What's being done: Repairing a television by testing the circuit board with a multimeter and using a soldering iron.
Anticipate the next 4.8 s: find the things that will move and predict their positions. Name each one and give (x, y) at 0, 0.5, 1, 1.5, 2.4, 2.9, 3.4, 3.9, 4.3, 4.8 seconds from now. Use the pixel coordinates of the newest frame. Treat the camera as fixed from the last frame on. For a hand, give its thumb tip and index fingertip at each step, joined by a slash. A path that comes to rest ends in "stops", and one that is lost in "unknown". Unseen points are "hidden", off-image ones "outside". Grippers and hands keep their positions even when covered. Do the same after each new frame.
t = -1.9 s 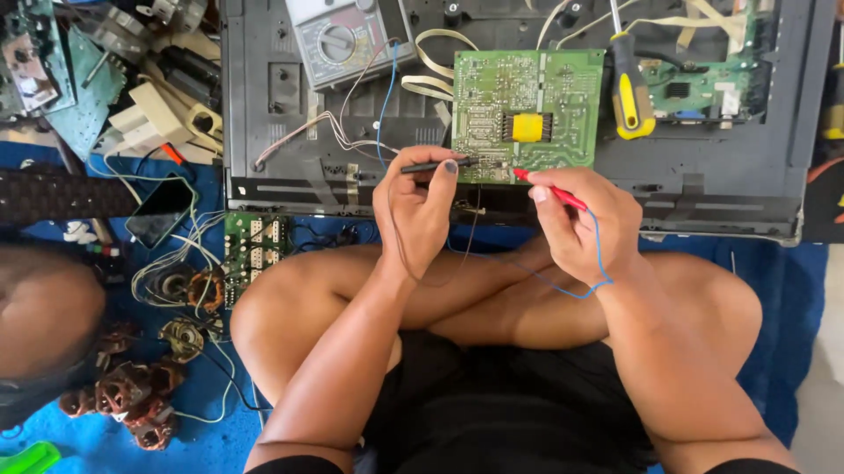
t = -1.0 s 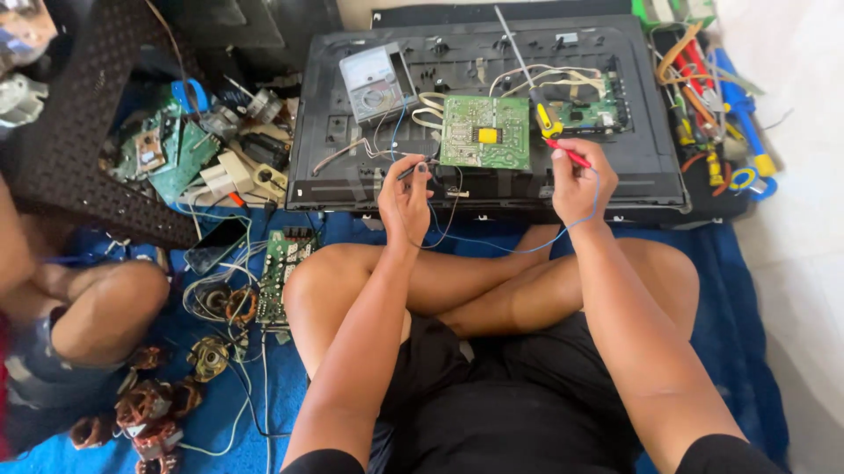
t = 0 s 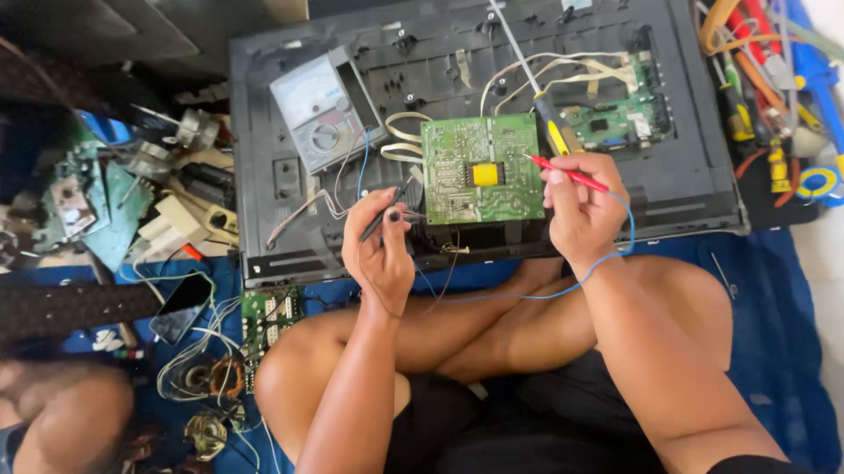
red multimeter probe: (568, 174) (602, 143) (641, 149) (683, 152) (661, 133) (647, 184) (595, 150) (595, 155) (568, 197) (523, 224)
black multimeter probe: (380, 216) (375, 211) (361, 262) (365, 262) (367, 266) (194, 309) (390, 191) (392, 200) (397, 209) (407, 210)
yellow and black screwdriver: (547, 115) (547, 120) (583, 106) (636, 107) (612, 104) (604, 111) stops
left hand: (390, 213)/(389, 200) (382, 209)/(386, 197) (367, 258)/(370, 244) (371, 257)/(374, 246) (374, 259)/(374, 246) (209, 316)/(203, 290) (398, 190)/(404, 185) (408, 197)/(405, 190) (413, 207)/(408, 203) (423, 208)/(419, 203)
right hand: (559, 170)/(560, 165) (555, 156)/(577, 132) (597, 151)/(625, 139) (631, 148)/(666, 140) (602, 144)/(643, 120) (641, 177)/(635, 149) (591, 153)/(588, 130) (594, 153)/(601, 148) (562, 198)/(565, 189) (513, 219)/(507, 218)

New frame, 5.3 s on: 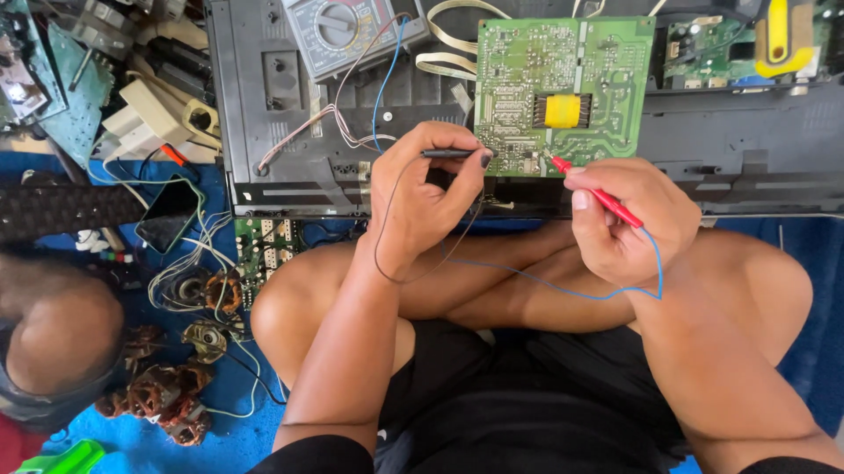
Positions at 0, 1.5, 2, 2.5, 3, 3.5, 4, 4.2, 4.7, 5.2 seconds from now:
red multimeter probe: (596, 192) (567, 180) (567, 182) (568, 180) (570, 180) (572, 178) (574, 188) (571, 190) (566, 184) (569, 176)
right hand: (583, 186)/(573, 178) (551, 174)/(543, 169) (552, 175)/(543, 170) (557, 174)/(545, 169) (552, 173)/(546, 168) (560, 171)/(551, 168) (557, 176)/(556, 171) (553, 177)/(550, 175) (549, 174)/(544, 172) (550, 170)/(547, 166)

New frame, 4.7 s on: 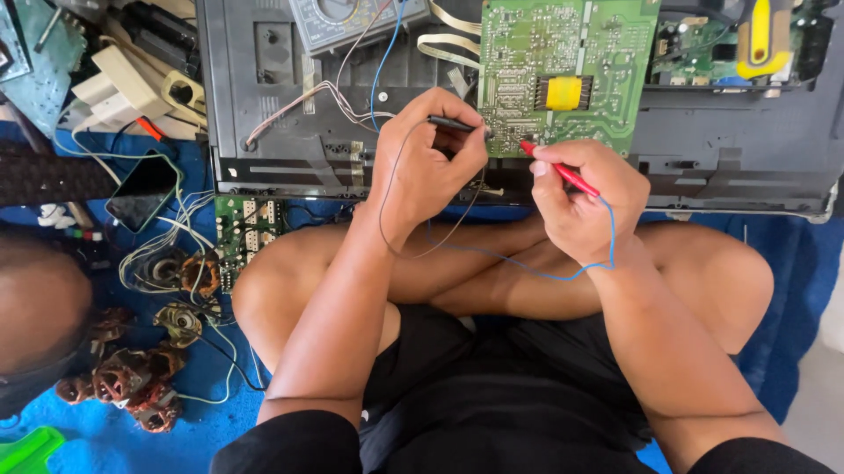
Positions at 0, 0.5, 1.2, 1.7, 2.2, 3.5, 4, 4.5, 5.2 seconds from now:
red multimeter probe: (559, 169) (562, 161) (558, 161) (557, 163) (557, 165) (563, 171) (558, 173) (567, 165) (702, 201)
left hand: (480, 134)/(476, 133) (480, 134)/(474, 132) (479, 135)/(474, 132) (478, 134)/(475, 132) (478, 134)/(474, 132) (477, 134)/(474, 132) (477, 134)/(474, 133) (478, 133)/(473, 132) (473, 149)/(467, 140)
right hand: (543, 157)/(538, 156) (544, 153)/(541, 150) (542, 154)/(539, 150) (542, 156)/(537, 153) (545, 157)/(541, 153) (545, 159)/(542, 159) (541, 164)/(537, 164) (548, 158)/(543, 156) (684, 194)/(686, 179)

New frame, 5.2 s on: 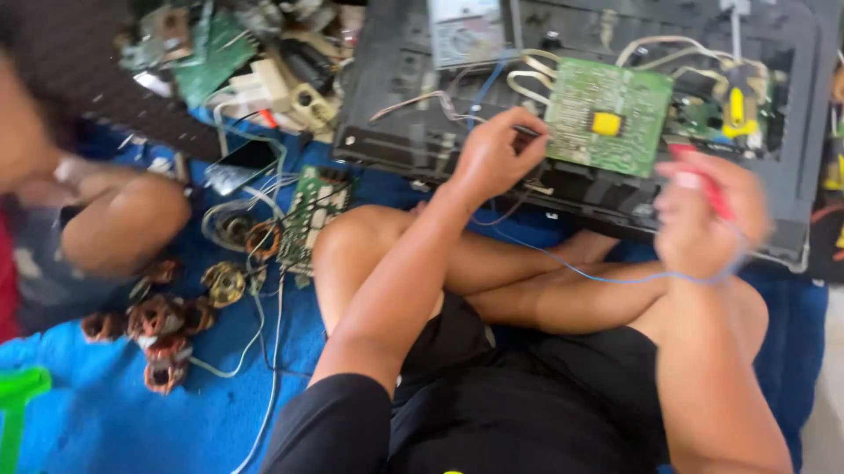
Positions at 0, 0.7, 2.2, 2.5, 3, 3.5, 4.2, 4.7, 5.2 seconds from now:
red multimeter probe: (703, 182) (745, 436) (713, 364) (705, 339) (713, 348) (718, 364) (724, 375) (725, 383) (734, 301)
black multimeter probe: (529, 132) (527, 141) (504, 77) (505, 83) (514, 91) (520, 90) (520, 100) (516, 112) (512, 123)
left hand: (544, 142)/(541, 135) (541, 152)/(543, 139) (520, 75)/(521, 76) (520, 81)/(523, 87) (529, 94)/(529, 98) (532, 97)/(532, 100) (535, 106)/(535, 109) (532, 117)/(533, 111) (527, 127)/(534, 114)
right hand: (691, 177)/(692, 166) (693, 410)/(768, 426) (687, 363)/(734, 353) (680, 340)/(726, 329) (685, 351)/(729, 337) (692, 364)/(732, 350) (695, 372)/(735, 362) (693, 374)/(738, 367) (706, 300)/(728, 268)

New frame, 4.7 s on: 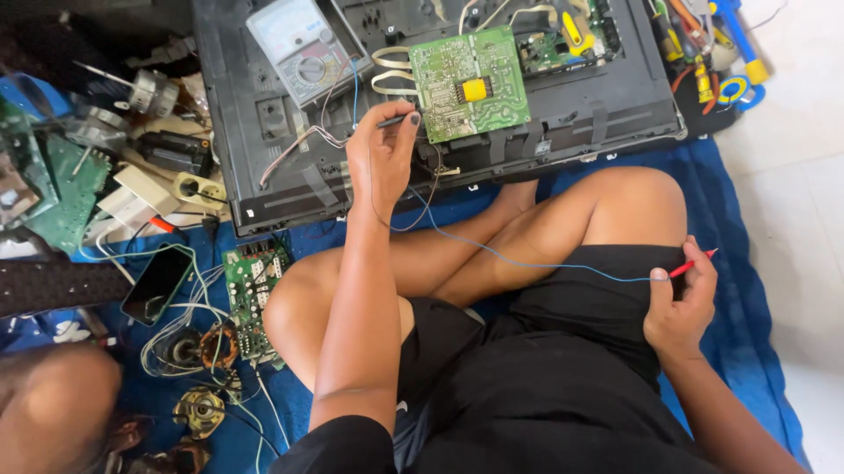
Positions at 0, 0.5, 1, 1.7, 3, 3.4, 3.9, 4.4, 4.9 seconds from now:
red multimeter probe: (688, 266) (649, 204) (572, 79) (554, 97) (545, 94) stops
black multimeter probe: (396, 120) (392, 133) (397, 109) (398, 121) (427, 121) stops
left hand: (412, 118)/(411, 112) (412, 130)/(412, 115) (419, 78)/(413, 74) (415, 79)/(411, 76) (433, 80)/(438, 78) stops
right hand: (661, 271)/(692, 247) (637, 215)/(641, 178) (577, 59)/(565, 52) (543, 71)/(540, 69) (535, 70)/(530, 71) stops

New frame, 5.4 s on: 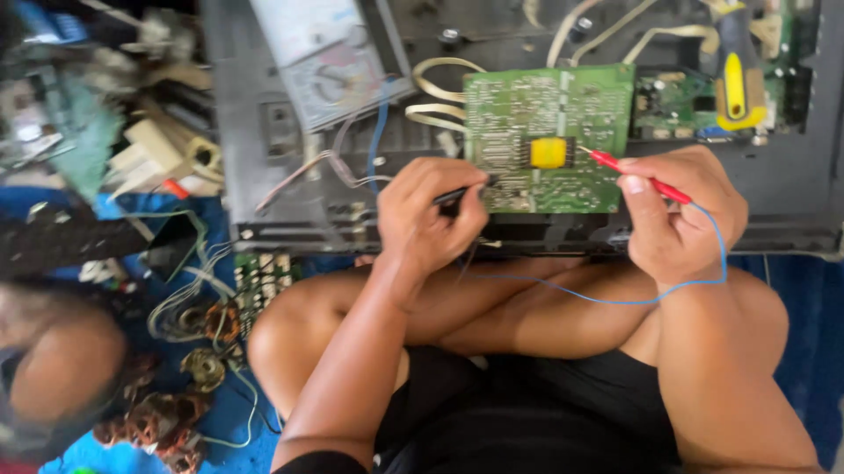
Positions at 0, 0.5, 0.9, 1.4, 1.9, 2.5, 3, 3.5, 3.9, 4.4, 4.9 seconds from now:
red multimeter probe: (638, 176) (637, 191) (604, 248) (579, 277) (507, 280) (523, 286) (505, 309) (522, 253) (522, 253) (522, 253) hidden
black multimeter probe: (462, 191) (488, 235) (528, 282) (554, 312) (499, 321) (504, 313) (508, 306) (518, 308) (518, 308) (518, 308) hidden
teal-handled soldering iron: hidden hidden hidden hidden hidden (205, 147) (109, 320) outside outside outside (569, 367)
blue solder wire spool: hidden outside outside outside outside outside outside outside outside (746, 246) (777, 343)
left hand: (473, 181)/(483, 181) (496, 282)/(491, 270) (483, 323)/(489, 310) (231, 160)/(232, 167) (399, 141)/(397, 111) (237, 196)/(237, 190) (197, 378)/(205, 362) outside unknown
right hand: (636, 172)/(627, 169) (593, 271)/(602, 255) (539, 325)/(550, 321) (543, 347)/(534, 345) (529, 351)/(513, 338) (522, 341)/(499, 327) (555, 361)/(526, 354) outside outside (706, 242)/(714, 260) (537, 416)/(518, 434)

